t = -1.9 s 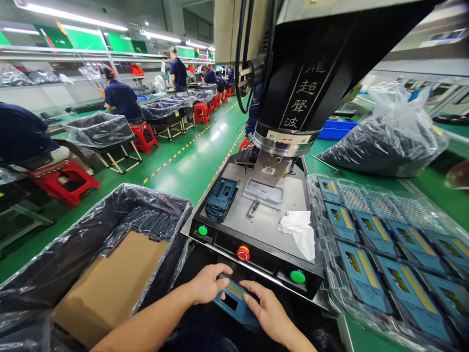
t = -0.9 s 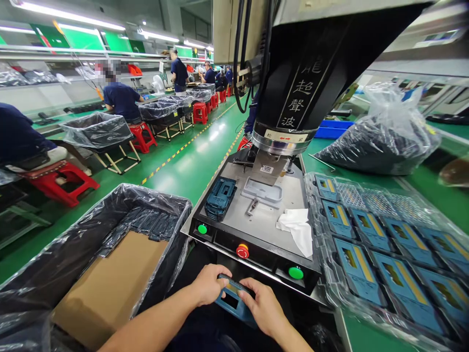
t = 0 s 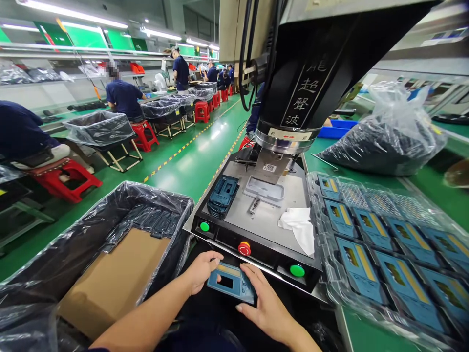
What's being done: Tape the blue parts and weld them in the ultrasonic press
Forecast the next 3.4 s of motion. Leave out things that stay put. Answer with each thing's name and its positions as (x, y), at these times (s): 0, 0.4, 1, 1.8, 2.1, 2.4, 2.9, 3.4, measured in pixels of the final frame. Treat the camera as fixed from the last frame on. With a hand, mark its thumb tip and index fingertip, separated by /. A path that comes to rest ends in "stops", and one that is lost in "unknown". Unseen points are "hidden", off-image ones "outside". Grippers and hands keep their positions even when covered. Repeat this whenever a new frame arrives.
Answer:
blue plastic housing: (231, 282) (234, 286) (235, 294) (231, 294) (230, 292) (227, 285) (238, 272) (262, 257)
left hand: (225, 257)/(223, 259) (231, 279)/(222, 263) (231, 276)/(231, 274) (225, 282)/(230, 273) (226, 279)/(229, 271) (223, 260)/(221, 259) (215, 245)/(217, 251) (216, 250)/(216, 253)
right hand: (241, 305)/(240, 266) (238, 303)/(236, 270) (242, 280)/(240, 278) (239, 292)/(236, 277) (239, 291)/(236, 276) (235, 311)/(234, 272) (247, 290)/(242, 266) (283, 261)/(254, 256)

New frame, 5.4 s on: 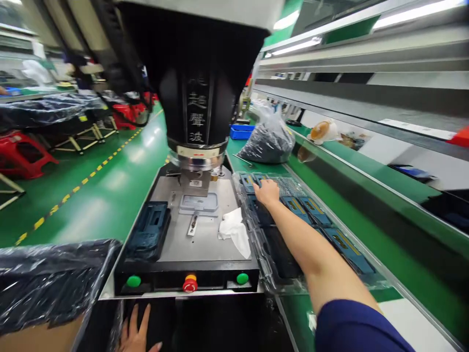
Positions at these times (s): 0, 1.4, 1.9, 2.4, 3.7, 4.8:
blue plastic housing: hidden outside outside outside (180, 350) (181, 341)
yellow tape strip: hidden hidden hidden hidden (188, 344) outside
right hand: (255, 185)/(260, 184) outside outside outside (201, 321)/(202, 314) outside

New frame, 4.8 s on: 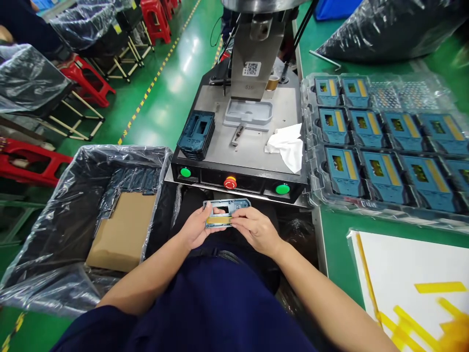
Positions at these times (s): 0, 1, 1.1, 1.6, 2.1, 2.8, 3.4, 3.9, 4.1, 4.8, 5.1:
blue plastic housing: (226, 212) (226, 211) (227, 211) (225, 211) (226, 214) (222, 231) (223, 231) (213, 210) (223, 165) (248, 109) (247, 109)
yellow tape strip: (218, 221) (222, 220) (222, 221) (226, 220) (226, 221) (218, 226) (218, 223) (211, 218) (215, 173) (245, 112) (241, 112)
left hand: (212, 201)/(219, 212) (219, 207)/(222, 211) (222, 210)/(223, 211) (222, 220)/(218, 212) (221, 220)/(219, 209) (208, 197)/(217, 221) (208, 197)/(210, 218) (200, 208)/(206, 214) (184, 198)/(186, 190) (171, 201)/(167, 198) (171, 201)/(167, 199)
right hand: (235, 224)/(229, 223) (237, 222)/(229, 221) (236, 223)/(229, 222) (242, 219)/(240, 207) (235, 229)/(230, 213) (230, 222)/(228, 231) (232, 219)/(225, 229) (232, 232)/(222, 221) (243, 183)/(232, 177) (260, 117)/(253, 115) (248, 114)/(247, 117)

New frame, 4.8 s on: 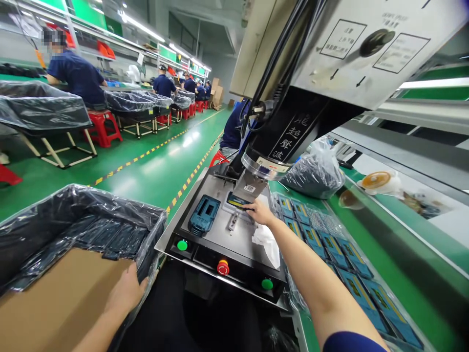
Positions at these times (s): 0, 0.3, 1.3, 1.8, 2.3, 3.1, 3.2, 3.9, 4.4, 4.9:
left hand: (144, 274)/(139, 268) (145, 274)/(139, 269) (143, 274)/(139, 266) (143, 274)/(140, 267) (145, 270)/(140, 259) (181, 268)/(185, 244) (182, 268)/(185, 244) (147, 265)/(141, 255) stops
right hand: (247, 211)/(241, 207) (240, 207)/(237, 207) (229, 203)/(231, 206) (233, 205)/(233, 207) (243, 235)/(240, 231) (258, 280)/(255, 285) (257, 280)/(255, 285) (264, 282)/(266, 295) stops

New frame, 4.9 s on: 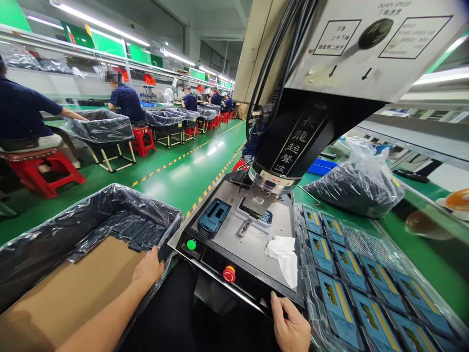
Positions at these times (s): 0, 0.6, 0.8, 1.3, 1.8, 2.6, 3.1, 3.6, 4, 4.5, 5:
blue plastic housing: (256, 212) (256, 212) (256, 212) (254, 211) (254, 210) (249, 213) (212, 294) (216, 321) (214, 326) (213, 329) (212, 330)
left hand: (161, 260)/(158, 251) (161, 260)/(158, 251) (161, 260)/(159, 251) (161, 260)/(159, 251) (162, 260)/(159, 251) (162, 261)/(159, 251) (180, 267)/(180, 254) (213, 313)/(212, 305) (211, 316)/(211, 305) (208, 316)/(209, 310) (208, 318)/(208, 311)
right hand: (272, 298)/(275, 314) (273, 294)/(275, 309) (276, 270)/(277, 275) (256, 221)/(258, 221) (255, 216)/(257, 217) (253, 221)/(254, 222) (232, 299)/(235, 313) (218, 319)/(216, 322) (217, 323)/(214, 327) (215, 323)/(214, 335) (215, 326)/(213, 336)

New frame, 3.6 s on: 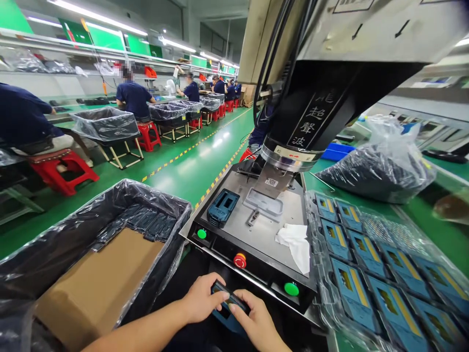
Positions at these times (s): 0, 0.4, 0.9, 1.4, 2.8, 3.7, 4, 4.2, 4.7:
blue plastic housing: (229, 304) (227, 308) (226, 311) (225, 312) (225, 316) (226, 299) (226, 293) stops
yellow tape strip: hidden hidden hidden hidden (217, 297) (223, 287) (224, 282) stops
left hand: (226, 297)/(224, 289) (224, 299)/(223, 290) (222, 300)/(223, 294) (221, 301)/(222, 295) (225, 300)/(221, 287) (221, 269)/(219, 272) (212, 264)/(216, 265) stops
right hand: (231, 303)/(230, 305) (230, 306)/(228, 309) (229, 305)/(228, 316) (228, 308)/(227, 317) (228, 309)/(223, 298) (238, 295)/(236, 281) (243, 291)/(239, 278) stops

